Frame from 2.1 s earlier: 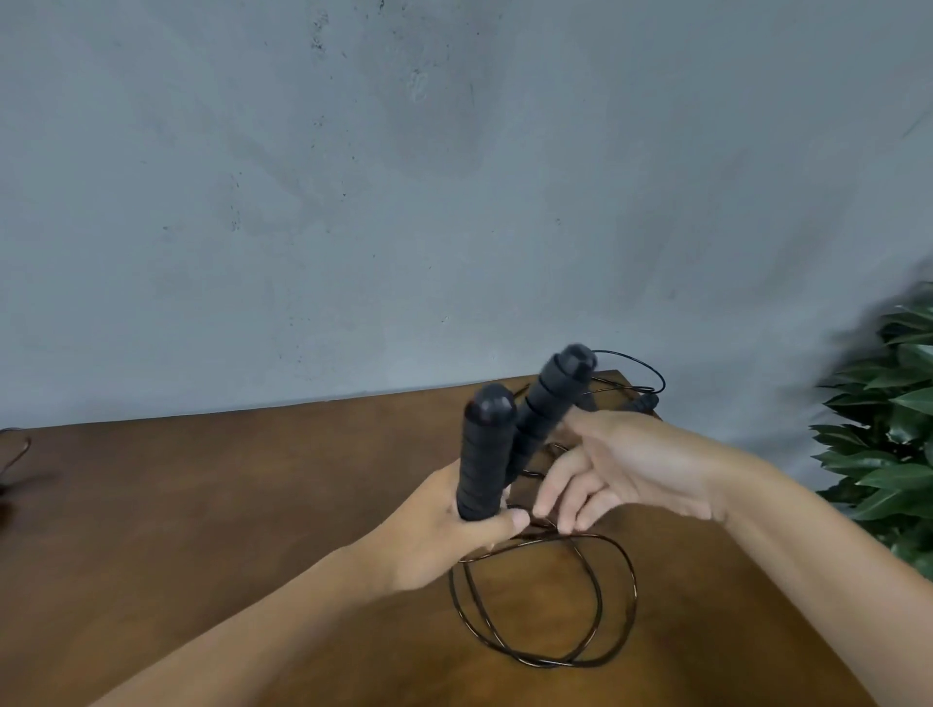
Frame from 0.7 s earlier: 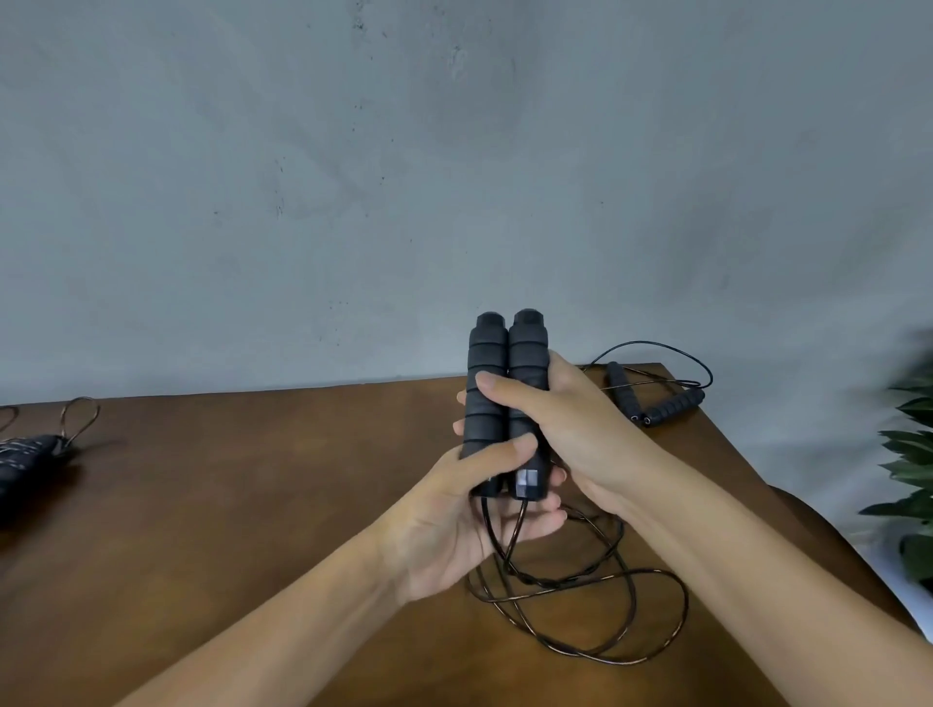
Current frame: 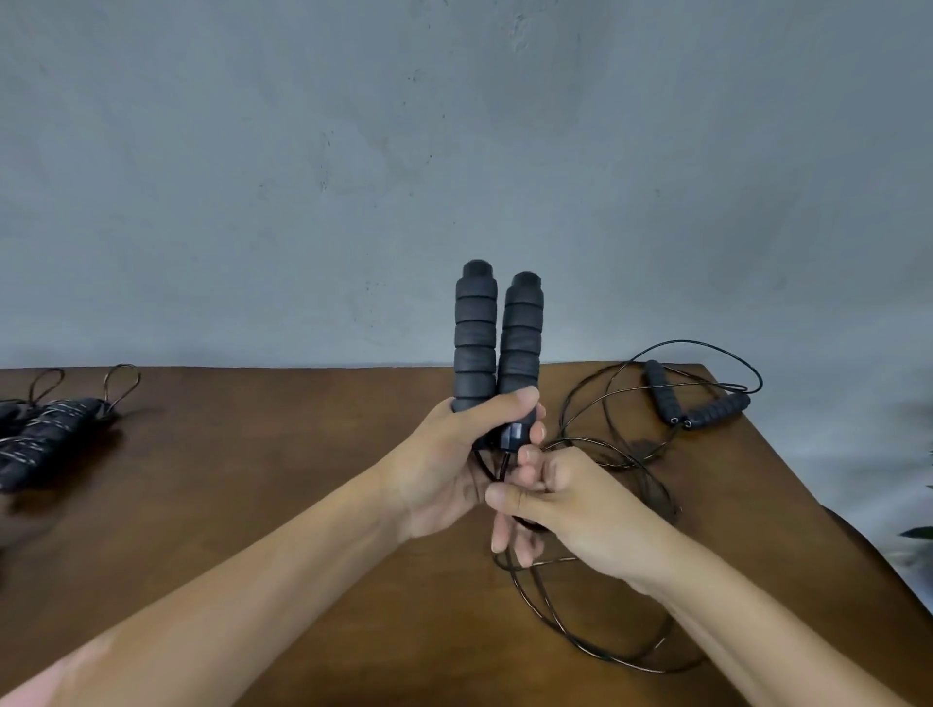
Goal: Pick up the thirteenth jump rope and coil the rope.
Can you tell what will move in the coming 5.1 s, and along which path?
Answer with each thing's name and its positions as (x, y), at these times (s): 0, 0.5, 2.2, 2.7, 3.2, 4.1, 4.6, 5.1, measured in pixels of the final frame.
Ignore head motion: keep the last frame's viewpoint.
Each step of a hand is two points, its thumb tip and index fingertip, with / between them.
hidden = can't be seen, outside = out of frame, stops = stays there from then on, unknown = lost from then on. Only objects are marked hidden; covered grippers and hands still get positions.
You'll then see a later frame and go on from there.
black jump rope with foam handles: (496, 364) (453, 377) (539, 489) (478, 402) (418, 390) (456, 443) (498, 462) (469, 388)
left hand: (539, 396)/(541, 420) (490, 422)/(485, 428) unknown
right hand: (488, 487)/(505, 539) (533, 485)/(552, 523) (474, 414)/(461, 419) (491, 436)/(503, 460) (485, 441)/(476, 467) (458, 404)/(443, 417) (463, 393)/(463, 386) (493, 404)/(490, 444)

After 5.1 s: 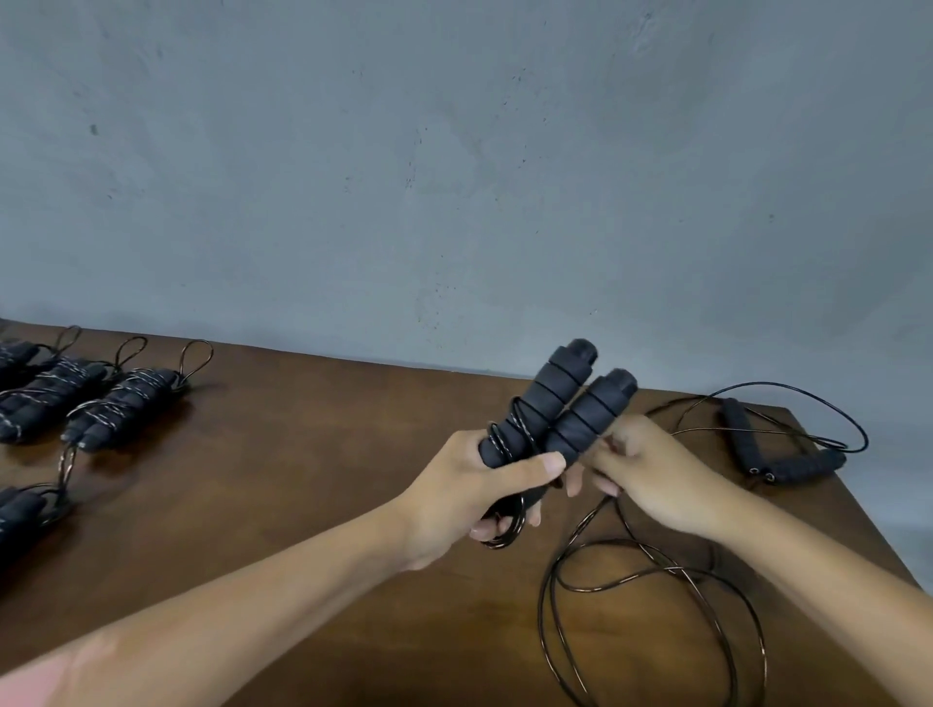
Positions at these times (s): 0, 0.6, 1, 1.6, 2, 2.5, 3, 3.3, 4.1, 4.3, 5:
black jump rope with foam handles: (551, 423) (506, 429) (558, 483) (591, 482) (534, 443) (513, 441) (564, 479) (571, 495) (511, 425) (505, 423) (540, 462)
left hand: (556, 461)/(553, 482) (524, 459)/(505, 469) (564, 528)/(526, 521) (581, 547)/(565, 525) (551, 485)/(533, 484) (525, 477)/(507, 477) (559, 523)/(530, 507) (557, 545)/(528, 515) (525, 474)/(508, 482) (518, 463)/(508, 479) (540, 511)/(510, 498)
right hand: (572, 441)/(569, 489) (584, 468)/(584, 488) (597, 451)/(615, 443) (605, 425)/(605, 440) (596, 451)/(619, 507) (637, 463)/(621, 477) (609, 412)/(596, 435) (596, 435)/(607, 409) (639, 423)/(620, 427) (642, 437)/(620, 445) (688, 467)/(608, 454)

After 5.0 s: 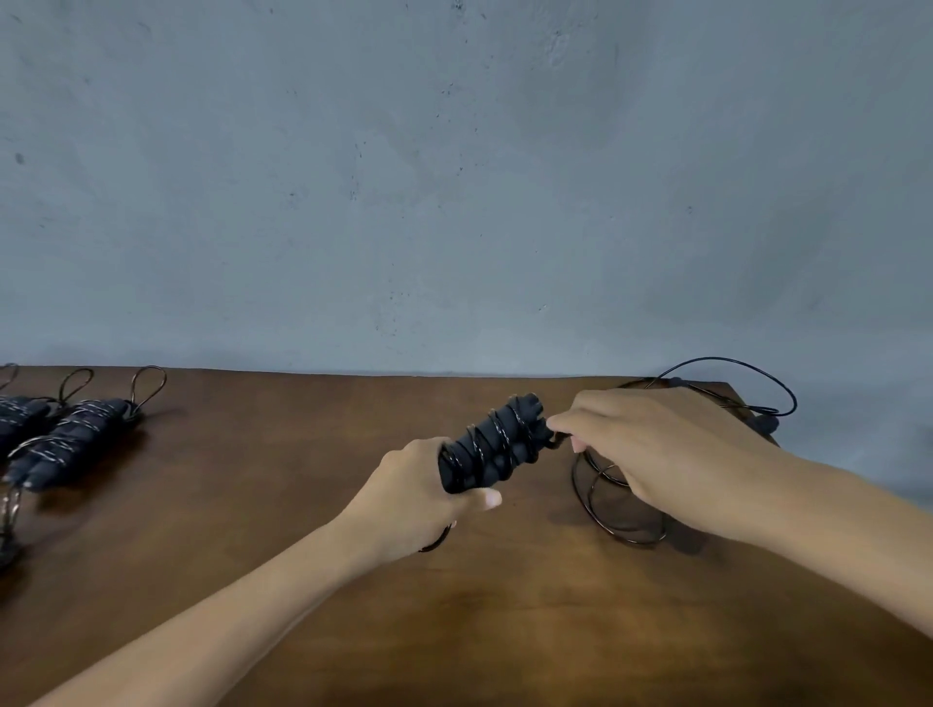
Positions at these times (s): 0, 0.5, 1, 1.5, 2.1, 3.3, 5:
black jump rope with foam handles: (493, 446) (529, 505) (543, 533) (565, 531) (513, 438) (509, 421) hidden
left hand: (498, 492)/(469, 484) (499, 543)/(476, 496) (490, 508)/(512, 484) (492, 506)/(533, 440) (533, 504)/(526, 444) (464, 443)/(541, 436) unknown
right hand: (620, 434)/(551, 430) (593, 457)/(563, 461) (566, 464)/(560, 468) (546, 456)/(547, 439) (538, 465)/(546, 490) (523, 462)/(530, 421) unknown

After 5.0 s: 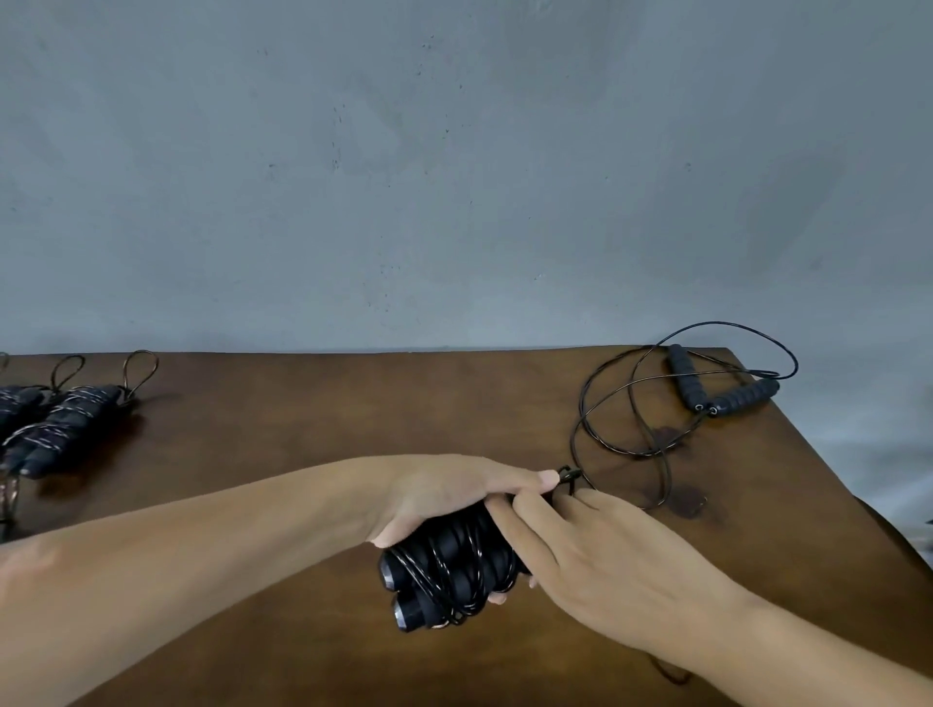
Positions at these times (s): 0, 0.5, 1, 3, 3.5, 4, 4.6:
black jump rope with foam handles: hidden (456, 561) (452, 555) (289, 566) (263, 569) (196, 600) (199, 568)

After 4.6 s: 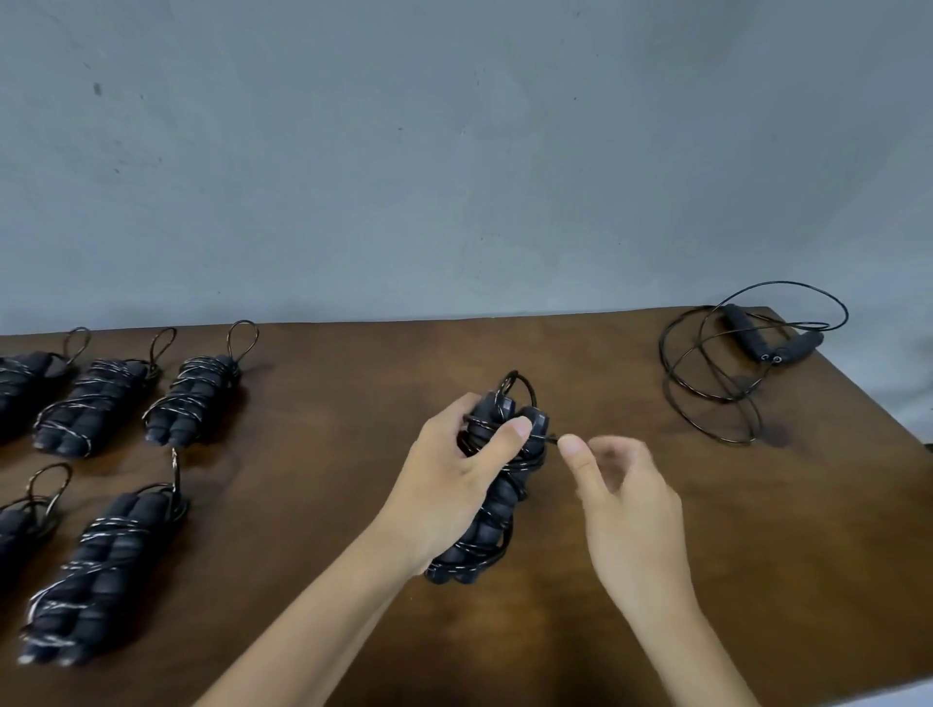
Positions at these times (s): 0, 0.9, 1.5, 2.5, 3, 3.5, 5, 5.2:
black jump rope with foam handles: (493, 493) (491, 472) (582, 511) (678, 500) (655, 488) (556, 492) (304, 513) (287, 492)
left hand: (523, 416)/(520, 433) (517, 417)/(509, 431) (592, 426)/(603, 435) (687, 443)/(688, 388) (657, 421)/(629, 375) (587, 420)/(594, 424) (304, 439)/(338, 446) (271, 427)/(320, 429)
right hand: (569, 437)/(579, 443) (597, 477)/(570, 498) (696, 417)/(659, 405) (682, 419)/(695, 447) (684, 413)/(661, 386) (607, 424)/(583, 389) (332, 419)/(318, 412) (338, 394)/(333, 378)

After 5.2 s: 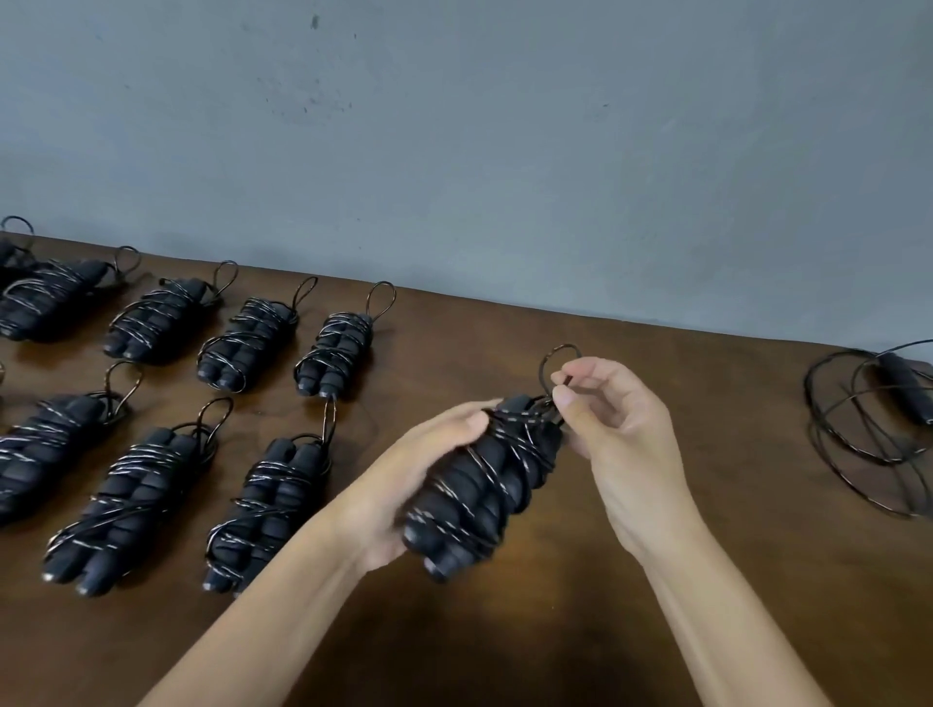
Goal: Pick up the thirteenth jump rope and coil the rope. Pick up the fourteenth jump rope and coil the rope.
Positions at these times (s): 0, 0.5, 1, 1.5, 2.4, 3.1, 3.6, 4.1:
black jump rope with foam handles: (484, 484) (450, 430) (459, 370) (461, 360) stops
black jump rope with foam handles: (898, 401) (898, 401) (898, 401) (898, 401) (898, 401) (885, 403) (906, 409) outside
left hand: (491, 417)/(517, 424) (456, 389)/(460, 371) (474, 377)/(454, 329) (490, 374)/(453, 324) (766, 435)/(756, 421) (891, 456)/(884, 445) (925, 456)/(915, 449) outside
right hand: (554, 393)/(556, 377) (524, 376)/(531, 351) (535, 406)/(535, 386) (575, 404)/(574, 385) (873, 478)/(864, 465) outside outside outside

